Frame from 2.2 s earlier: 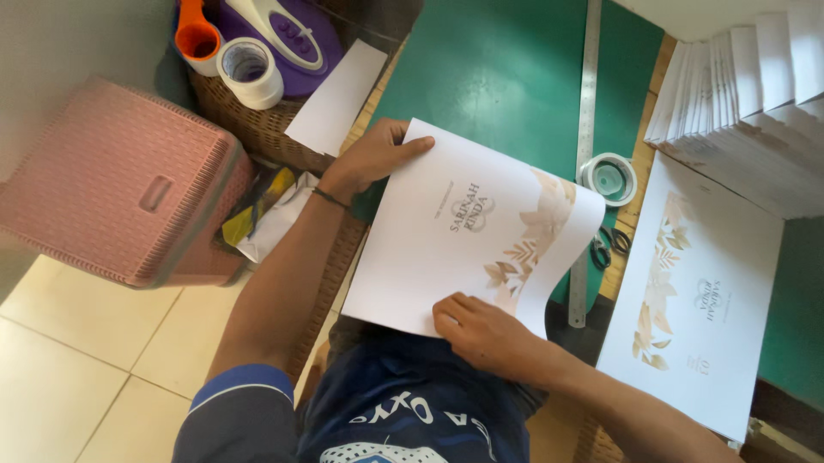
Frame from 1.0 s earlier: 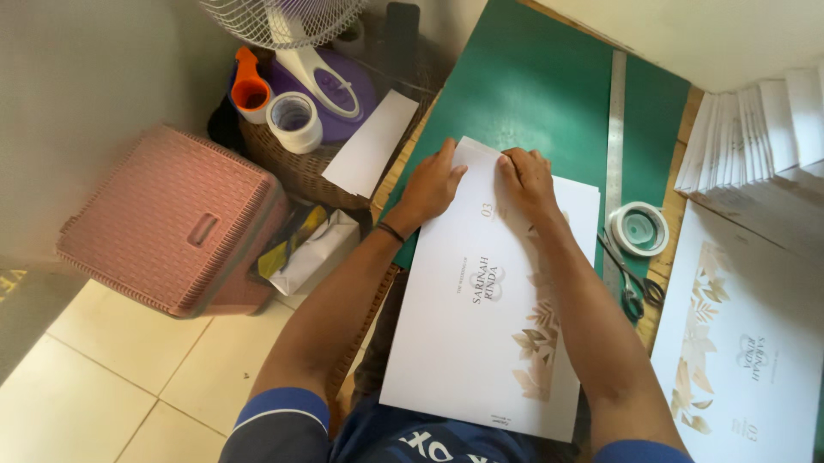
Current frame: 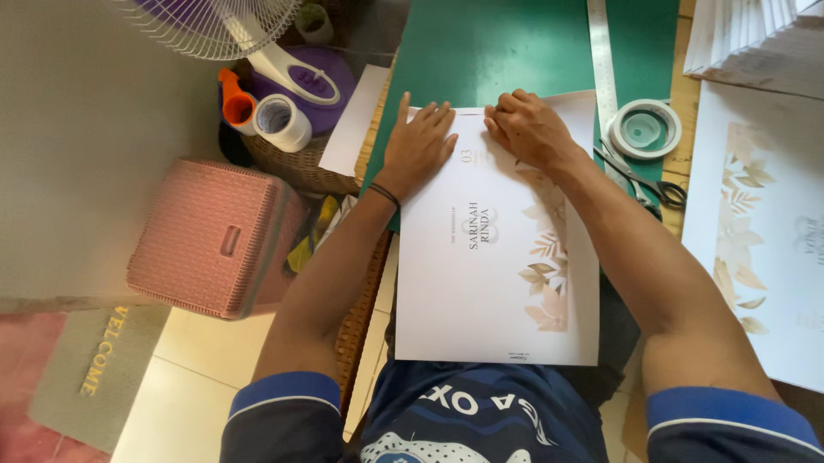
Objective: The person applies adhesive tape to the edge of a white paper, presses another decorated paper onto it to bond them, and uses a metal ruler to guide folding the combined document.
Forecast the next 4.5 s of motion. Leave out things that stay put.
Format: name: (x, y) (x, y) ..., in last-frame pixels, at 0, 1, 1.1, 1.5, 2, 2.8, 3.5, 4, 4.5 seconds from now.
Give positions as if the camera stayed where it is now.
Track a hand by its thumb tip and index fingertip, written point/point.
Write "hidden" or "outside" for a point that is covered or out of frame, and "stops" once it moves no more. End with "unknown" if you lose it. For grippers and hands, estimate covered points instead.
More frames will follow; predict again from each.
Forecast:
white floral wedding paper: (497, 234) (504, 227) (495, 218) (499, 206) (503, 215) (506, 208) stops
left hand: (455, 136)/(450, 109) (444, 163)/(394, 117) (437, 151)/(410, 121) (421, 132)/(418, 118) (431, 134)/(419, 111) (448, 144)/(421, 114) (450, 147)/(426, 115) stops
right hand: (489, 121)/(496, 120) (576, 91)/(572, 89) (582, 84)/(580, 80) (600, 95)/(600, 78) (474, 115)/(483, 95) (561, 83)/(563, 82) (469, 120)/(453, 104) (431, 89)/(433, 92) (417, 92)/(428, 89)

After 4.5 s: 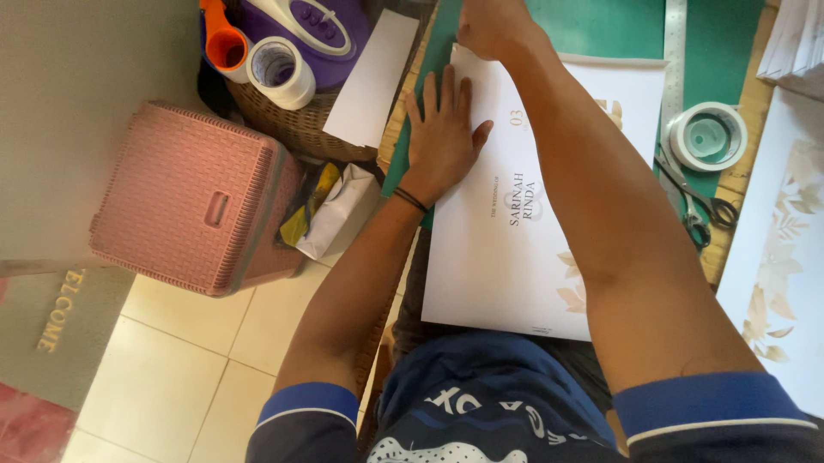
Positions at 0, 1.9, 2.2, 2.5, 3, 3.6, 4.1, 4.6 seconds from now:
white floral wedding paper: (536, 195) (527, 197) (527, 196) (526, 199) (516, 195) (518, 204) (523, 193) (512, 134)
metal ruler: (672, 116) (672, 116) (672, 116) (672, 116) (672, 116) (672, 116) (665, 176) (637, 166)
left hand: (488, 125)/(464, 80) (486, 125)/(458, 81) (481, 122)/(454, 78) (481, 119)/(457, 76) (472, 86)/(474, 56) (511, 180)/(497, 127) (484, 312)/(542, 265) (477, 276)/(523, 187)

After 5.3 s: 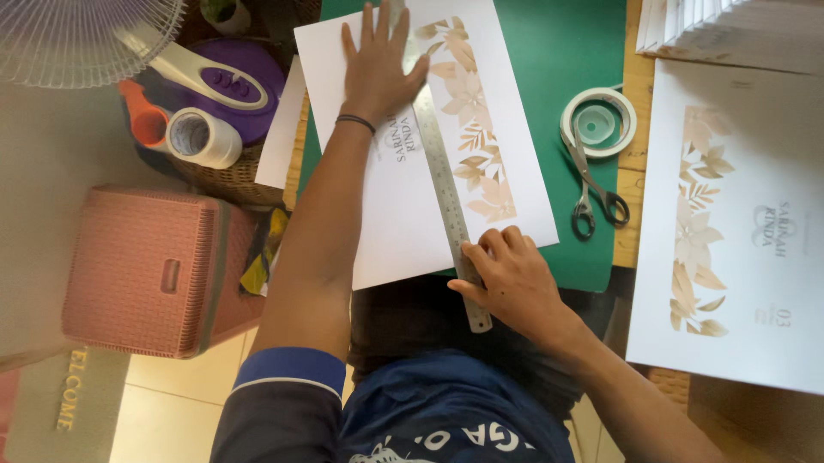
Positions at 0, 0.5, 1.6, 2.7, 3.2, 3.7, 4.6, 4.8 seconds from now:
white floral wedding paper: (425, 135) (429, 152) (430, 154) (432, 143) (430, 148) (432, 144) (429, 157) (408, 155)
metal ruler: (439, 161) (446, 133) (448, 128) (453, 150) (441, 143) (443, 148) (453, 151) (453, 158)
left hand: (424, 59)/(399, 10) (438, 75)/(414, 26) (435, 72)/(413, 61) (447, 182)/(433, 130) (442, 189)/(432, 119) (448, 189)/(435, 124) (456, 189)/(441, 90) (455, 184)/(437, 87)
right hand: (453, 288)/(468, 249) (467, 271)/(474, 231) (468, 272)/(488, 217) (538, 259)/(553, 224) (558, 266)/(567, 240) (605, 197)/(516, 217) unknown

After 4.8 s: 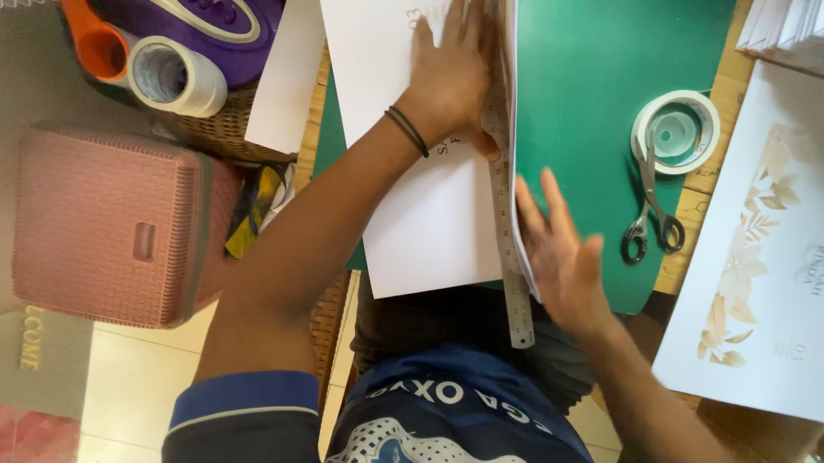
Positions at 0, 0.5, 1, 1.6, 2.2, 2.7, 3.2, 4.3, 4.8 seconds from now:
white floral wedding paper: (438, 122) (480, 113) (489, 112) (442, 115) (438, 111) (435, 119) (430, 121) (427, 123) (519, 173)
metal ruler: (501, 148) (497, 141) (658, 167) (467, 159) (480, 154) (486, 167) (487, 163) (563, 138) (548, 111)
small clear round plastic lid: (672, 135) (672, 135) (672, 135) (672, 135) (707, 129) hidden hidden (603, 163) (603, 163)
left hand: (485, 157)/(485, 22) (502, 113)/(470, 13) (494, 109)/(479, 35) (494, 130)/(461, 14) (500, 161)/(463, 37) (487, 197)/(479, 59) (485, 192)/(478, 60) (533, 295)/(558, 271) outside
right hand: (593, 241)/(546, 172) (497, 355)/(494, 304) (665, 300)/(641, 263) (492, 294)/(504, 231) (665, 168)/(677, 138) (517, 70)/(499, 51) (497, 66)/(497, 57) (593, 288)/(573, 269) (559, 295)/(561, 249)

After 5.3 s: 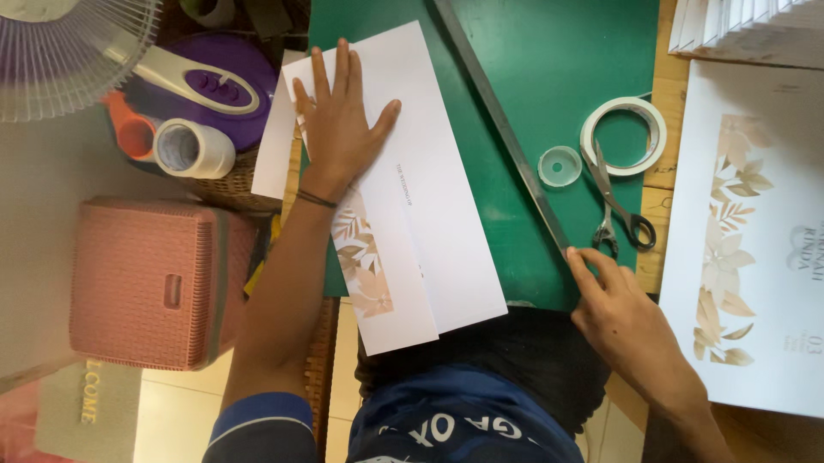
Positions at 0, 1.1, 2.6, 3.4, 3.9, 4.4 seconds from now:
white floral wedding paper: (393, 190) (391, 177) (396, 175) (406, 174) (411, 178) (413, 176)
metal ruler: (496, 116) (450, 189) (453, 193) (461, 194) (470, 198) (473, 198)
left hand: (398, 103)/(349, 48) (424, 79)/(392, 23) (415, 72)/(404, 88) (463, 209)/(427, 86) (467, 208)/(430, 88) (464, 203)/(438, 89)
right hand: (573, 312)/(568, 251) (471, 309)/(475, 264) (467, 308)/(486, 253) (512, 371)/(516, 283) (537, 198)/(500, 174) unknown

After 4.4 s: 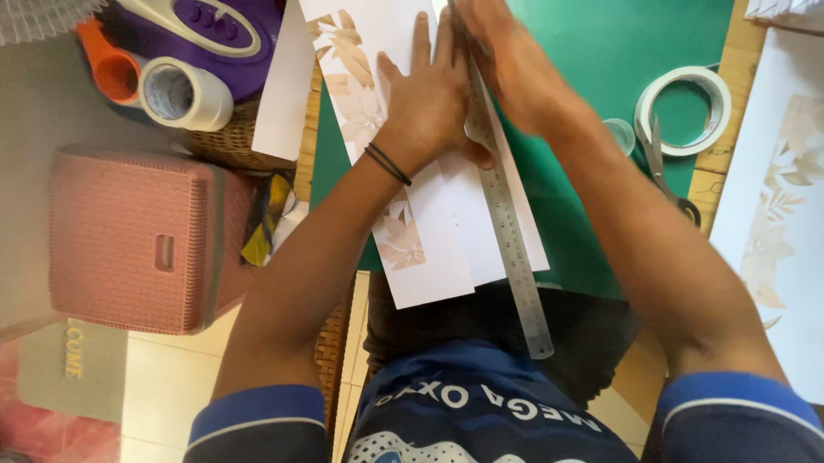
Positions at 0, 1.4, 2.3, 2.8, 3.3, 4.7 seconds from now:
white floral wedding paper: (425, 139) (410, 132) (420, 129) (425, 126) (416, 114) outside
metal ruler: (491, 167) (486, 148) (476, 164) (478, 158) (570, 185) (570, 185)
left hand: (479, 172)/(459, 38) (493, 180)/(472, 59) (488, 208)/(453, 75) (489, 208)/(456, 71) (510, 233)/(485, 118) (462, 265)/(461, 227)

